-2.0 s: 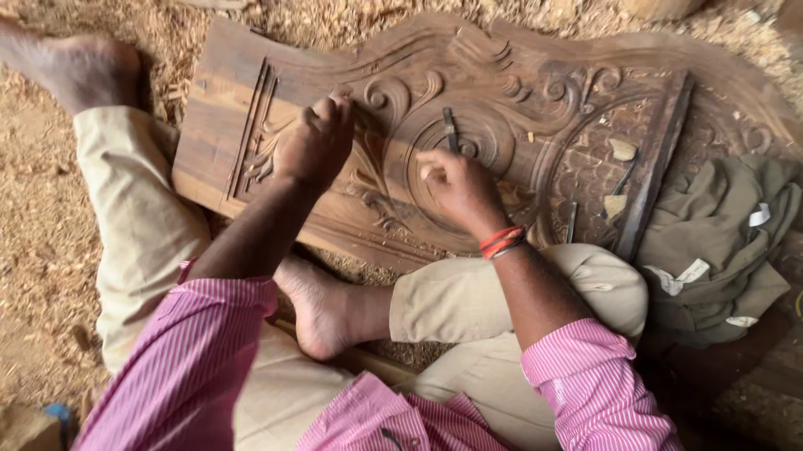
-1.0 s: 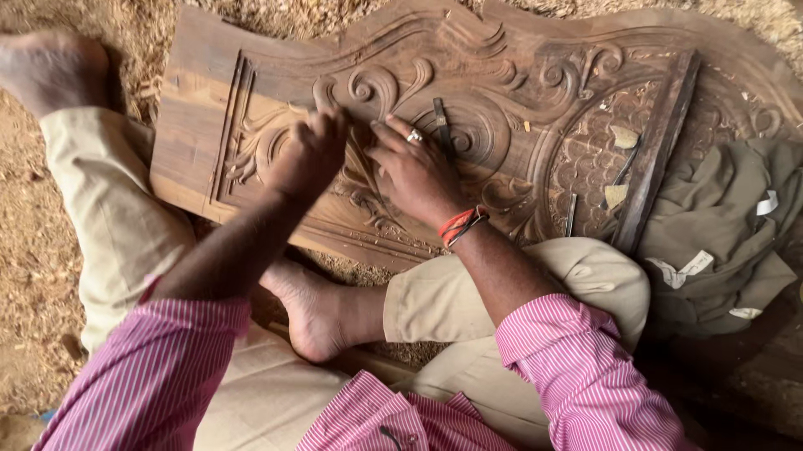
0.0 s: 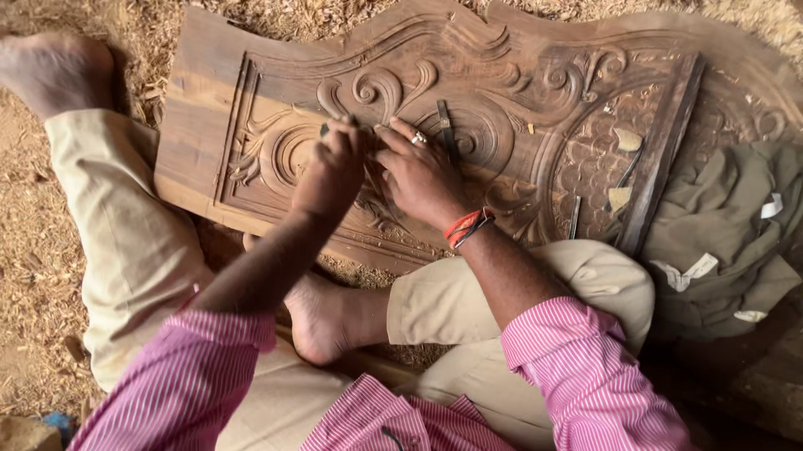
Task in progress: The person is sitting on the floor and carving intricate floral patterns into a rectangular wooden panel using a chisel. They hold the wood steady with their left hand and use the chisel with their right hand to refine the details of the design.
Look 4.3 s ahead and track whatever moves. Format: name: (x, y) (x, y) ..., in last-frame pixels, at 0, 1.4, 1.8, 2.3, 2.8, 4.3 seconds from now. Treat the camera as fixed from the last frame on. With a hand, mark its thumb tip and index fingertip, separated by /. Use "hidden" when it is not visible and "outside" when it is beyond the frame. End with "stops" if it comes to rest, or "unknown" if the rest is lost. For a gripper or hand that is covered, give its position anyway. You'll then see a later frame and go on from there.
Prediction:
small folded sandpaper piece: (326, 128) (286, 115) (304, 127) (360, 209) (363, 201) (287, 155)
left hand: (342, 151)/(348, 115) (278, 132)/(280, 112) (293, 137)/(308, 123) (351, 216)/(350, 205) (358, 217)/(365, 202) (277, 177)/(281, 157)
right hand: (391, 173)/(379, 160) (386, 184)/(374, 168) (402, 158)/(392, 153) (378, 208)/(369, 186) (379, 200)/(379, 198) (394, 191)/(392, 185)

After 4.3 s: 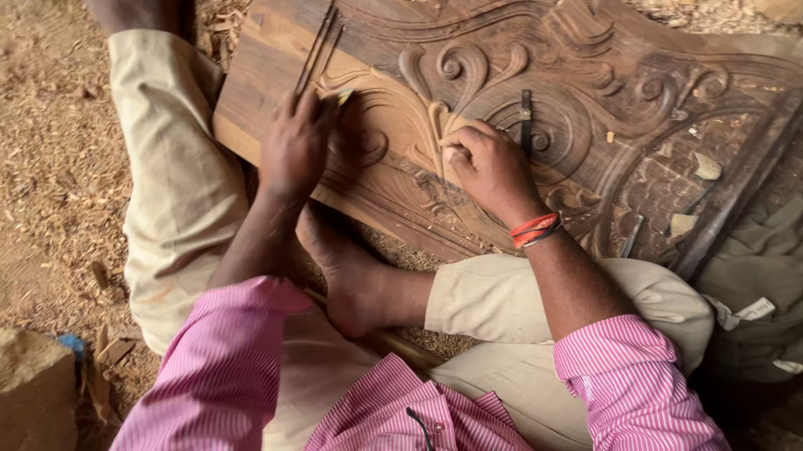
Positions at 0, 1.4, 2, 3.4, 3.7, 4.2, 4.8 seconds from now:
small folded sandpaper piece: (343, 98) (367, 87) (366, 111) hidden (498, 119) (461, 138) (461, 138)
flat dark metal chisel: (526, 121) (526, 121) (526, 121) (526, 121) (526, 121) (526, 121) (476, 157)
left hand: (329, 120)/(337, 99) (371, 128)/(356, 90) (356, 143)/(360, 117) (441, 208)/(381, 157) (427, 201)/(372, 158) (393, 188)/(372, 169) (350, 169)/(325, 152)
right hand: (450, 152)/(450, 145) (449, 155)/(449, 148) (461, 156)/(458, 152) (462, 163)/(443, 147) (513, 126)/(516, 88) (525, 138)/(539, 119) (524, 168)/(540, 132)

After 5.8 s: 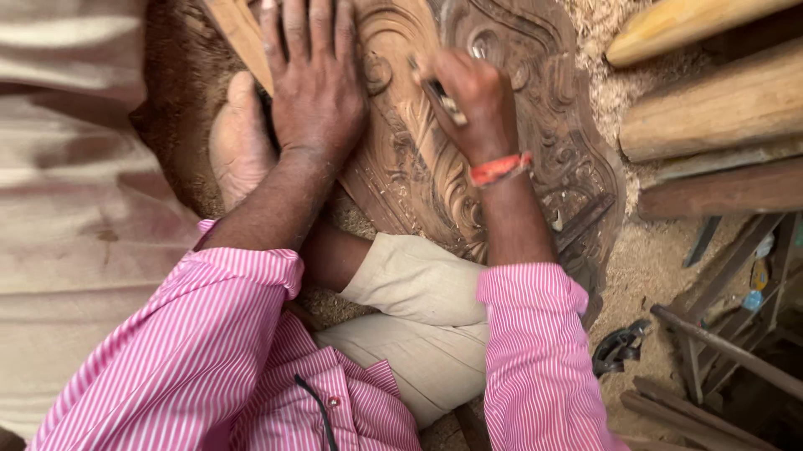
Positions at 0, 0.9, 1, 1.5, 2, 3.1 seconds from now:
flat dark metal chisel: (440, 96) (440, 78) (444, 104) (453, 108) (440, 109) (434, 131)
right hand: (418, 64)/(424, 68) (412, 43)/(420, 50) (418, 60)/(421, 67) (414, 66)/(421, 76) (420, 63)/(413, 64) (413, 107)/(423, 106)

